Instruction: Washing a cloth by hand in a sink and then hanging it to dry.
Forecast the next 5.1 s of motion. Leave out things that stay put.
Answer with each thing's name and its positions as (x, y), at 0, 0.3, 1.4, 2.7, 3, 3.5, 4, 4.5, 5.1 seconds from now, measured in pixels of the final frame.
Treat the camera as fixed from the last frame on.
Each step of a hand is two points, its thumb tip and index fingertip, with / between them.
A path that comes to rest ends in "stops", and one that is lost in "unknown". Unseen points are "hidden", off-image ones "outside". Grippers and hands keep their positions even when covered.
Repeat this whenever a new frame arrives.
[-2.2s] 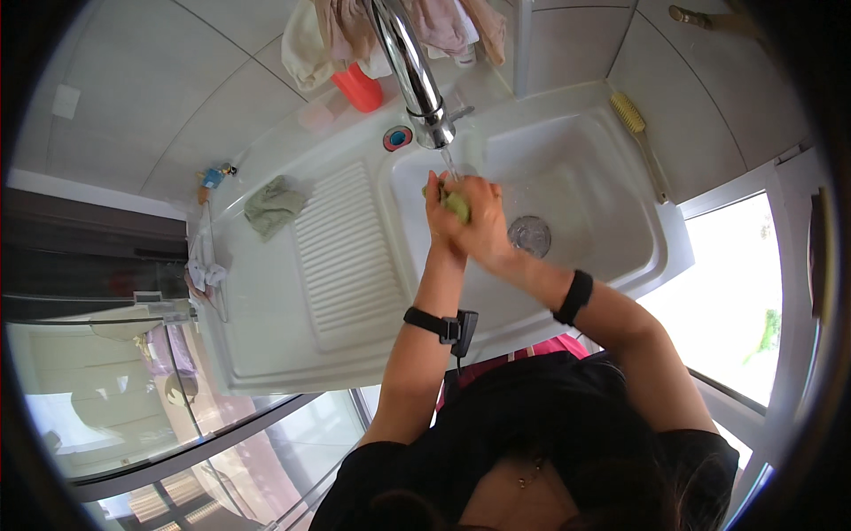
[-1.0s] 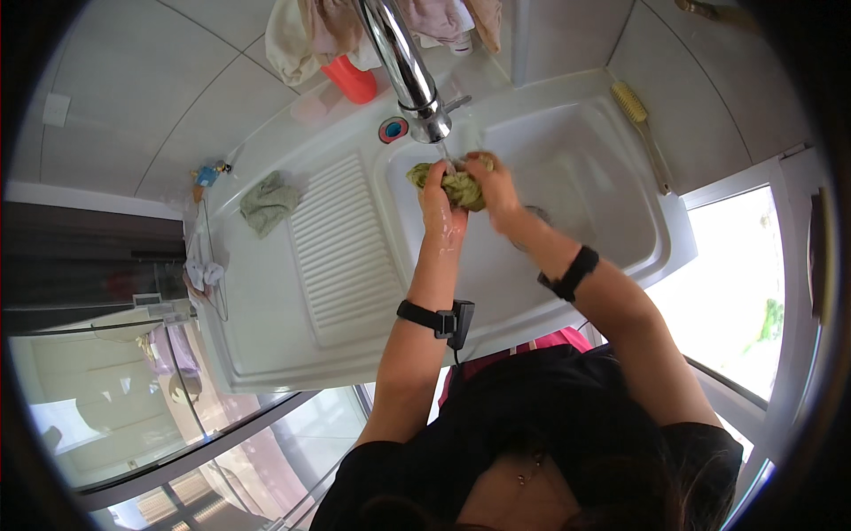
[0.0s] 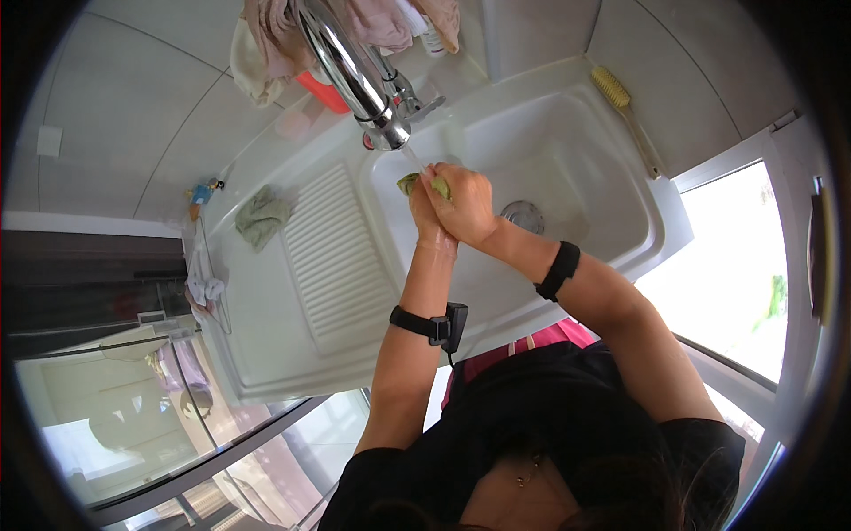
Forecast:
yellow-green cloth: (432, 186) (434, 186) (426, 179) (415, 195) (451, 181) (459, 207) (452, 201) (477, 188) (462, 208)
left hand: (423, 165)/(438, 168) (415, 155)/(427, 155) (414, 159)/(433, 156) (421, 171)/(441, 166) (414, 167)/(431, 158) (427, 177)/(435, 174) (434, 180)/(421, 176) (504, 228)/(459, 165) (482, 207)/(474, 190)
right hand: (429, 179)/(435, 180) (452, 159)/(451, 161) (427, 160)/(435, 157) (414, 176)/(425, 179) (436, 108)/(446, 114) (421, 97)/(436, 98) (460, 228)/(462, 177) (475, 201)/(474, 162) (469, 186)/(482, 145)

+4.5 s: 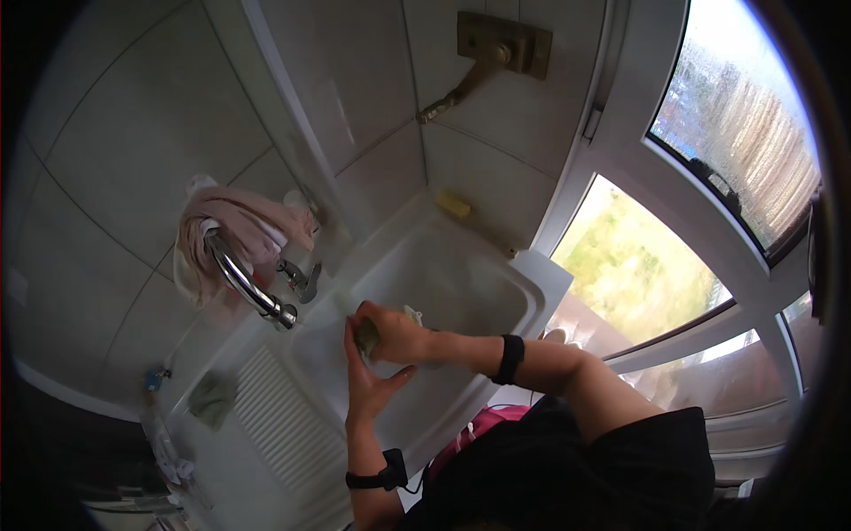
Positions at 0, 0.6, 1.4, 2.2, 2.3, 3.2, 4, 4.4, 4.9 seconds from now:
yellow-green cloth: (370, 335) (367, 354) (368, 349) (364, 354) (365, 360) (375, 378) (378, 374) (372, 381) (377, 392)
left hand: (402, 356)/(350, 322) (382, 348)/(373, 337) (351, 342)/(363, 329) (396, 354)/(391, 346) (397, 356)/(392, 349) (390, 371)/(393, 367) (386, 356)/(387, 357) (350, 386)/(372, 351) (377, 362)/(373, 367)
right hand: (374, 345)/(362, 316) (364, 335)/(363, 301) (366, 313)/(377, 309) (345, 330)/(344, 334) (349, 327)/(348, 327) (330, 360)/(327, 368) (354, 346)/(351, 345) (336, 354)/(331, 363) (332, 354)/(331, 354)

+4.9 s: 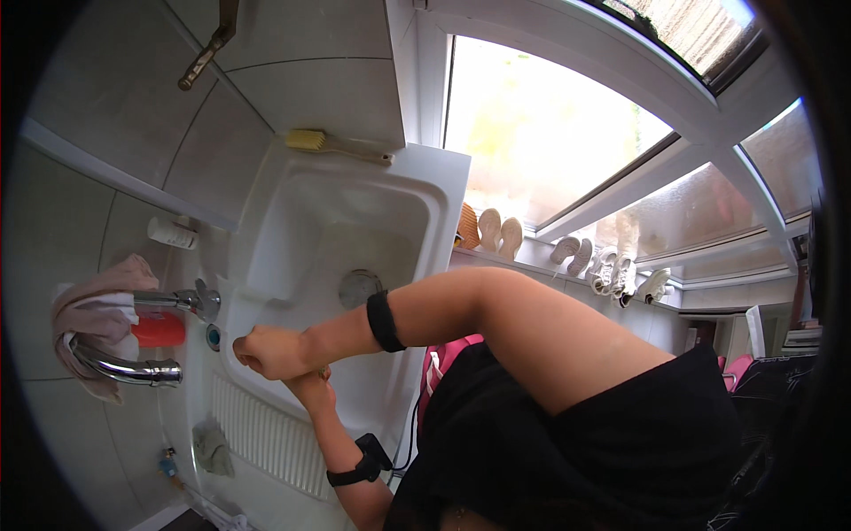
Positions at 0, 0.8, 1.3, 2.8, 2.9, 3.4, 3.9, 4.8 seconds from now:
yellow-green cloth: (316, 373) (308, 361) (303, 352) hidden hidden hidden hidden (301, 375)
left hand: (301, 343)/(300, 349) (307, 325)/(299, 321) (318, 353)/(319, 335) (312, 322)/(306, 321) (316, 331)/(307, 333) (323, 321)/(311, 323) (330, 323)/(317, 323) (317, 367)/(316, 359)
right hand: (254, 361)/(254, 361) (271, 331)/(269, 329) (261, 361)/(250, 365) (272, 322)/(270, 320) (272, 330)/(270, 329) (279, 322)/(278, 320) (285, 325)/(284, 322) (250, 378)/(257, 384)

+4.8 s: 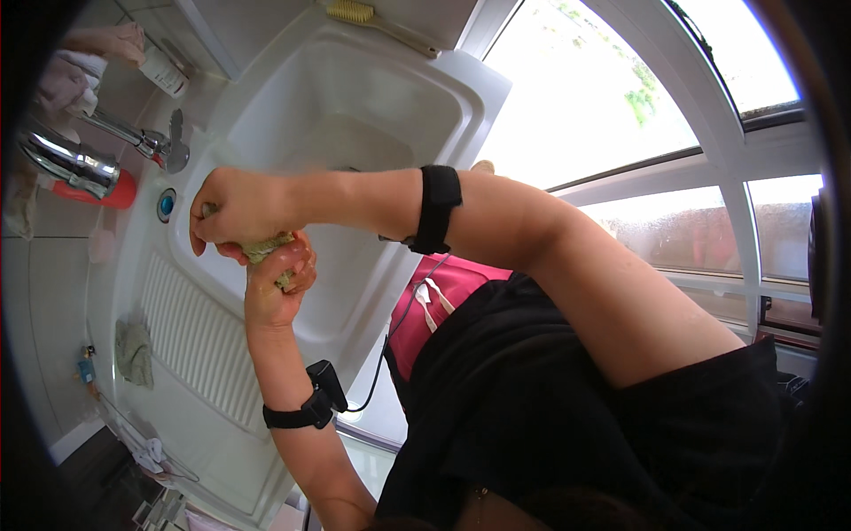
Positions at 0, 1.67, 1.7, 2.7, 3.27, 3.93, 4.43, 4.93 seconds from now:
yellow-green cloth: (269, 252) (187, 307) (222, 300) (258, 283) (293, 262) (262, 337) stops
left hand: (295, 244)/(293, 236) (193, 311)/(191, 290) (170, 321)/(171, 297) (281, 294)/(253, 291) (321, 277)/(285, 283) (226, 428)/(216, 443) unknown
right hand: (203, 239)/(209, 253) (280, 335)/(237, 326) (283, 367)/(238, 358) (372, 270)/(340, 278) (302, 254)/(272, 232) (218, 359)/(171, 323) unknown

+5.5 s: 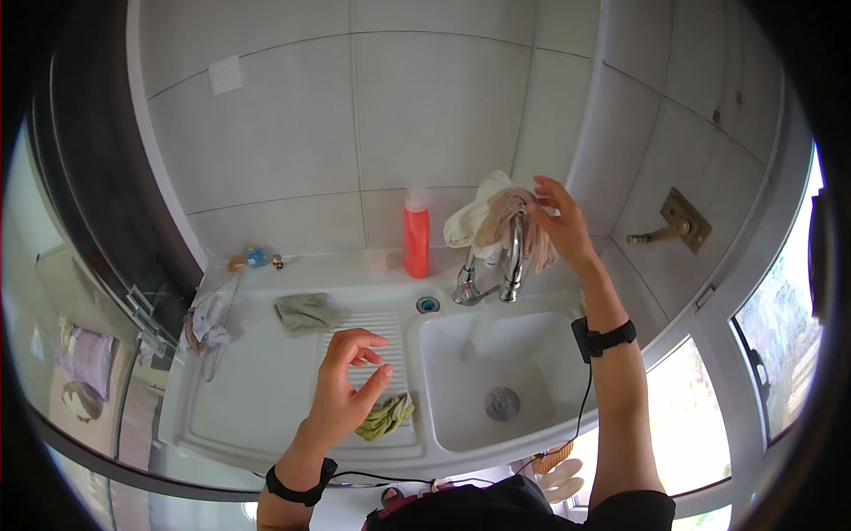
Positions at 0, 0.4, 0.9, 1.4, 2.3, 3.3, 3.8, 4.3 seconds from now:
brass crank handle: (657, 235) (653, 232) (712, 235) (710, 223) (663, 194) (690, 249) (659, 242) hidden
left hand: (384, 370)/(382, 346) (404, 381)/(400, 360) (441, 381)/(436, 359) (433, 387)/(430, 367) (426, 394)/(421, 376) (379, 426)/(370, 410) (398, 427)/(389, 409) (411, 412)/(399, 392)
right hand: (531, 204)/(537, 181) (634, 231)/(632, 240) (708, 232)/(703, 234) (707, 211)/(701, 218) (647, 176)/(650, 181) (696, 263)/(690, 273) (640, 245)/(630, 246) (654, 178)/(652, 188)

